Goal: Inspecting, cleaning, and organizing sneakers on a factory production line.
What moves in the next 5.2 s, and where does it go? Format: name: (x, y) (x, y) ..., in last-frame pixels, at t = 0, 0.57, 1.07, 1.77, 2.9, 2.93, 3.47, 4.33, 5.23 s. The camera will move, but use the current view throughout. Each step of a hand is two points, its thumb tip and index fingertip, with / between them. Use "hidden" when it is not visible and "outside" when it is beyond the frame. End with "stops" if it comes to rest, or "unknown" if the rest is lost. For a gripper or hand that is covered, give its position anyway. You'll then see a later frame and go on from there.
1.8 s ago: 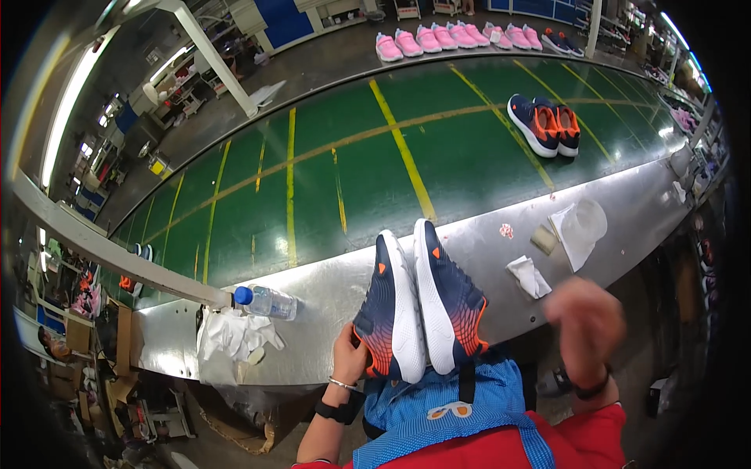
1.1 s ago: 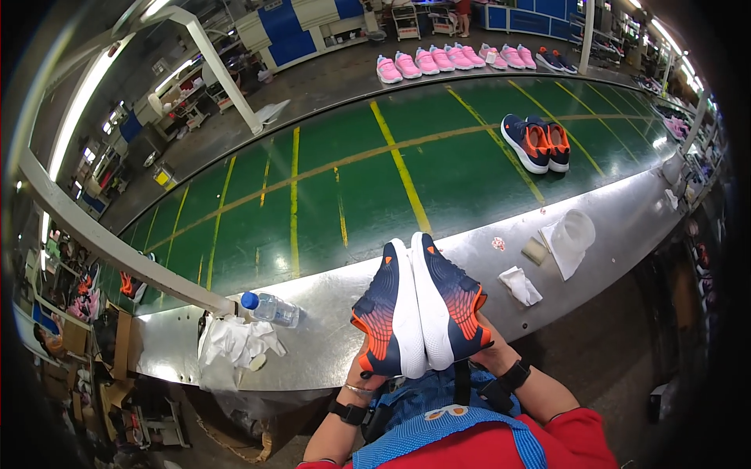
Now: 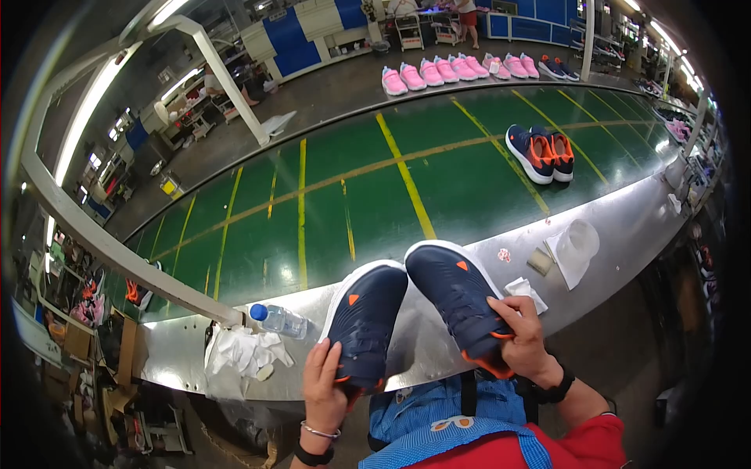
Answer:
navy and orange sneaker (left foot): (364, 326) (387, 333) (383, 329) (378, 328) (381, 344) (380, 345) (387, 331) (383, 339) (389, 344)
navy and orange sneaker (right foot): (461, 306) (466, 309) (455, 325) (448, 323) (457, 322) (456, 324) (459, 322) (464, 314) (466, 318)
left hand: (342, 373)/(339, 344) (354, 350)/(342, 324) (363, 306)/(369, 304) (360, 300)/(368, 296) (351, 346)/(361, 338) (350, 347)/(360, 338) (370, 322)/(377, 312) (357, 342)/(369, 331) (357, 353)/(371, 340)
right hand: (499, 329)/(487, 301) (494, 300)/(492, 286) (474, 315)/(467, 306) (469, 314)/(462, 302) (476, 316)/(468, 306) (474, 316)/(466, 305) (477, 313)/(468, 303) (486, 310)/(476, 300) (497, 312)/(475, 305)

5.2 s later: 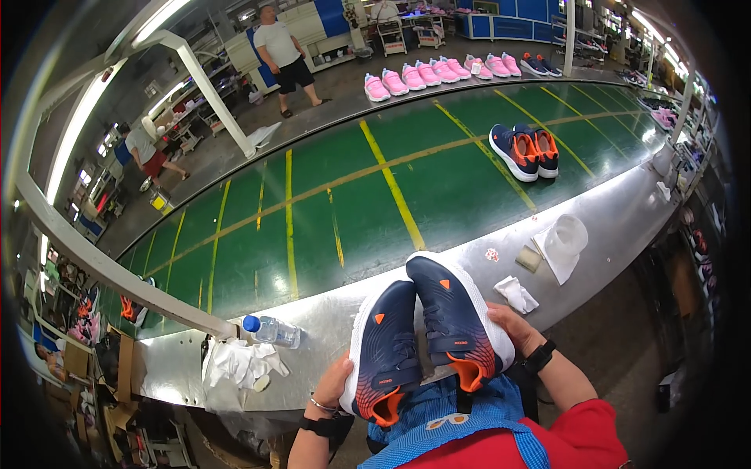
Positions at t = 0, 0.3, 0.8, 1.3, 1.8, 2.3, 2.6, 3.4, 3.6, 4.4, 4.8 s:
navy and orange sneaker (left foot): (383, 349) (379, 348) (376, 347) (367, 330) (366, 318) (364, 299) (362, 293) (375, 311) stops
navy and orange sneaker (right foot): (458, 320) (463, 319) (457, 320) (455, 294) (442, 285) (423, 269) (417, 270) (427, 296) (428, 295) (426, 300) (423, 303)
left hand: (351, 360)/(365, 347) (345, 357)/(360, 346) (346, 358)/(358, 345) (338, 335)/(353, 328) (335, 322)/(353, 315) (337, 307)/(352, 294) (346, 300)/(358, 290) (353, 318)/(372, 307) (354, 316)/(371, 304) (355, 326)/(362, 313) (366, 342)/(362, 327)
right hand: (487, 313)/(465, 307) (497, 312)/(472, 312) (491, 312)/(467, 312) (485, 280)/(468, 285) (470, 272)/(457, 273) (451, 260)/(425, 253) (449, 263)/(420, 258) (449, 288)/(423, 282) (450, 286)/(424, 278) (455, 292)/(448, 287) (445, 300)/(443, 292)

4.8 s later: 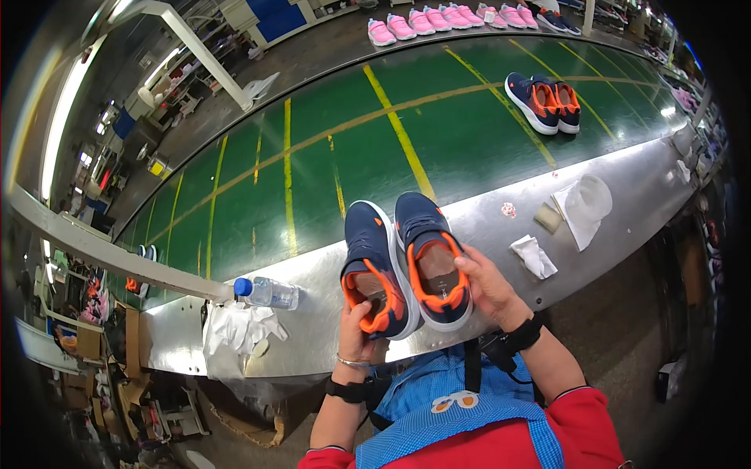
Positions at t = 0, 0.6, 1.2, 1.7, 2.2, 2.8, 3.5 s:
navy and orange sneaker (left foot): (377, 272) (373, 273) (376, 281) (393, 270) (434, 85) (466, 49) (465, 53)
navy and orange sneaker (right foot): (432, 261) (436, 261) (426, 259) (445, 242) (473, 89) (497, 50) (496, 52)
left hand: (368, 304)/(364, 286) (363, 309)/(371, 298) (380, 317)/(366, 295) (372, 314)/(359, 296) unknown
right hand: (456, 260)/(453, 249) (474, 260)/(450, 256) (432, 345)/(413, 316) (448, 309)/(437, 282) (470, 117)/(462, 104) (501, 73)/(495, 54) (488, 57)/(482, 48)

